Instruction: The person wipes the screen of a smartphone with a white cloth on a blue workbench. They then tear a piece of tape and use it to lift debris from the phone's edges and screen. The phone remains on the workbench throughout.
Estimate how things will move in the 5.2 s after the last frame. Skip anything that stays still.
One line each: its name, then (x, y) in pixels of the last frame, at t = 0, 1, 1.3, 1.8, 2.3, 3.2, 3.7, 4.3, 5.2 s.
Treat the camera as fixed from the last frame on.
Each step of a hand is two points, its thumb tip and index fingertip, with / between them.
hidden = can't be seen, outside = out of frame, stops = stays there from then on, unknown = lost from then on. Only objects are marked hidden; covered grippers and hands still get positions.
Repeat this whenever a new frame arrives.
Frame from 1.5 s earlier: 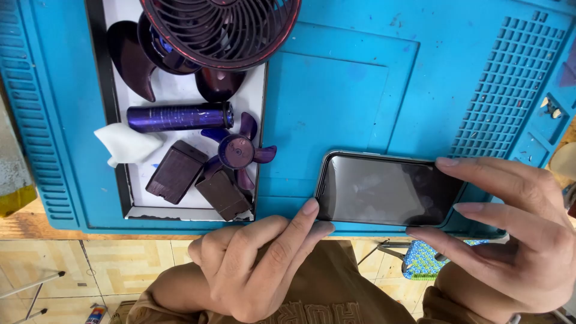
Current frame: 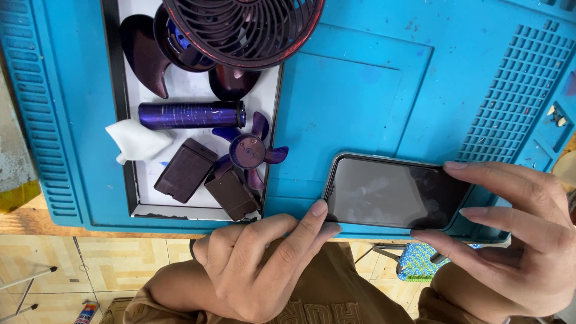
black-edged glass screen protector: (396, 193) (396, 192) (396, 192) (394, 193) (392, 194) (383, 195) stops
left hand: (335, 217)/(319, 204) (337, 218)/(319, 204) (335, 219)/(318, 205) (339, 221)/(321, 205) (342, 224)/(320, 205) (327, 222)/(310, 207) (322, 220)/(308, 205) (277, 219)/(315, 205) (269, 220)/(307, 206)
right hand: (420, 243)/(468, 221) (422, 241)/(467, 221) (422, 241)/(467, 221) (420, 242)/(464, 208) (418, 241)/(464, 208) (421, 237)/(452, 214) (419, 236)/(459, 207) (414, 237)/(446, 206) (417, 235)/(458, 203)

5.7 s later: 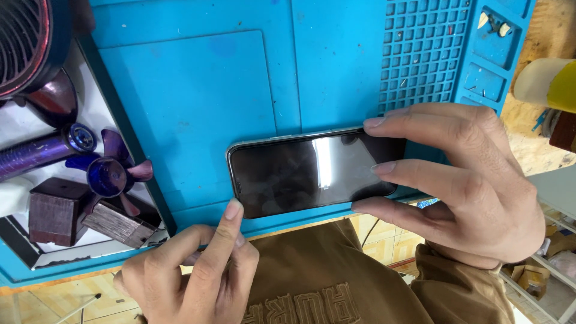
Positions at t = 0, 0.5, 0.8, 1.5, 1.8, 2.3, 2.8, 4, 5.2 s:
black-edged glass screen protector: (315, 175) (313, 174) (312, 174) (310, 174) (303, 173) (328, 176) stops
left hand: (207, 228)/(234, 210) (207, 224)/(232, 210) (208, 223)/(231, 210) (210, 220)/(229, 214) (213, 221)/(226, 211) (249, 245)/(219, 240) (229, 276)/(231, 278) (184, 271)/(242, 251) (197, 265)/(248, 244)
right hand: (357, 212)/(380, 173) (355, 212)/(380, 168) (352, 213)/(379, 164) (513, 269)/(532, 199) outside/(552, 265) outside/(386, 307) (268, 173)/(259, 152) (267, 162)/(264, 156) (267, 163)/(261, 153)

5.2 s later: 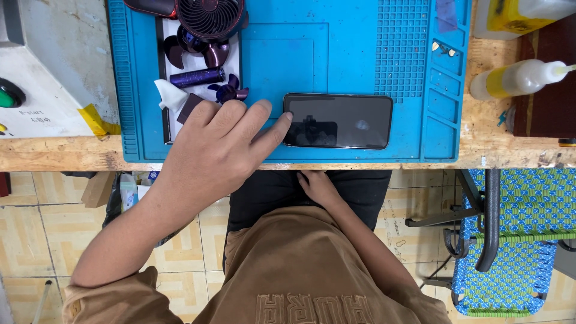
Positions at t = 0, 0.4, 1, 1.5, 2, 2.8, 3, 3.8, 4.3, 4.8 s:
left hand: (256, 115)/(283, 116) (260, 111)/(281, 108) (256, 96)/(284, 97) (263, 95)/(285, 95) (240, 93)/(273, 91) (255, 126)/(285, 121) (254, 131)/(288, 125) (266, 137)/(298, 134) (276, 136)/(303, 132) (284, 138)/(310, 132)

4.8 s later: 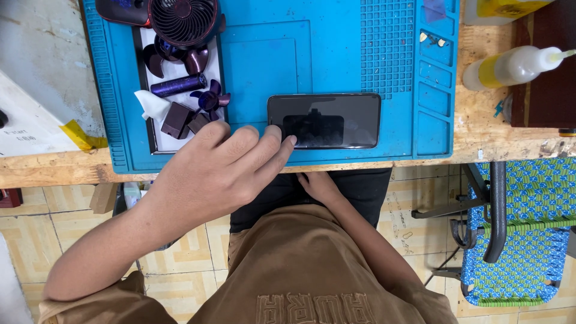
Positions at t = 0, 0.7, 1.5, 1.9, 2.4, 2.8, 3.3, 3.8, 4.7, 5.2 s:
left hand: (265, 144)/(292, 137) (256, 138)/(292, 133) (275, 138)/(308, 132) (286, 142)/(311, 132) (294, 141)/(319, 133) (301, 142)/(322, 132) (310, 137)/(327, 127) (323, 137)/(323, 130) (329, 134)/(331, 129) (334, 139)/(337, 131)

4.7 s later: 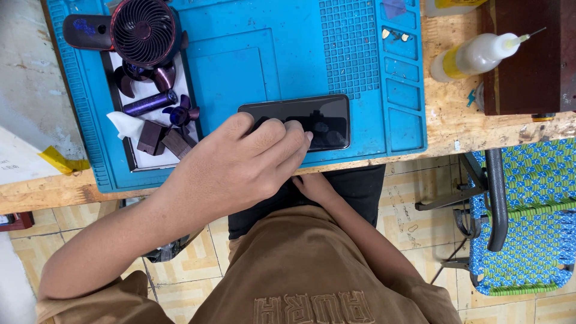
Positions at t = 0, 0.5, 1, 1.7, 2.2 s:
left hand: (293, 139)/(295, 134) (298, 144)/(300, 135) (299, 145)/(305, 135) (307, 145)/(305, 142) (312, 144)/(306, 145)

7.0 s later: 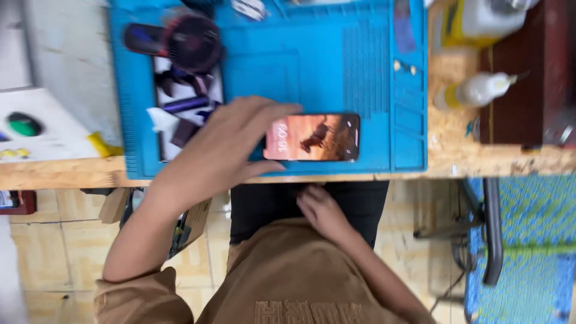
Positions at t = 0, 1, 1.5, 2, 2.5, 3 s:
left hand: (283, 169)/(298, 110) (276, 164)/(284, 118) (276, 185)/(289, 129) (276, 173)/(292, 113) (308, 177)/(326, 109) (328, 163)/(331, 116)

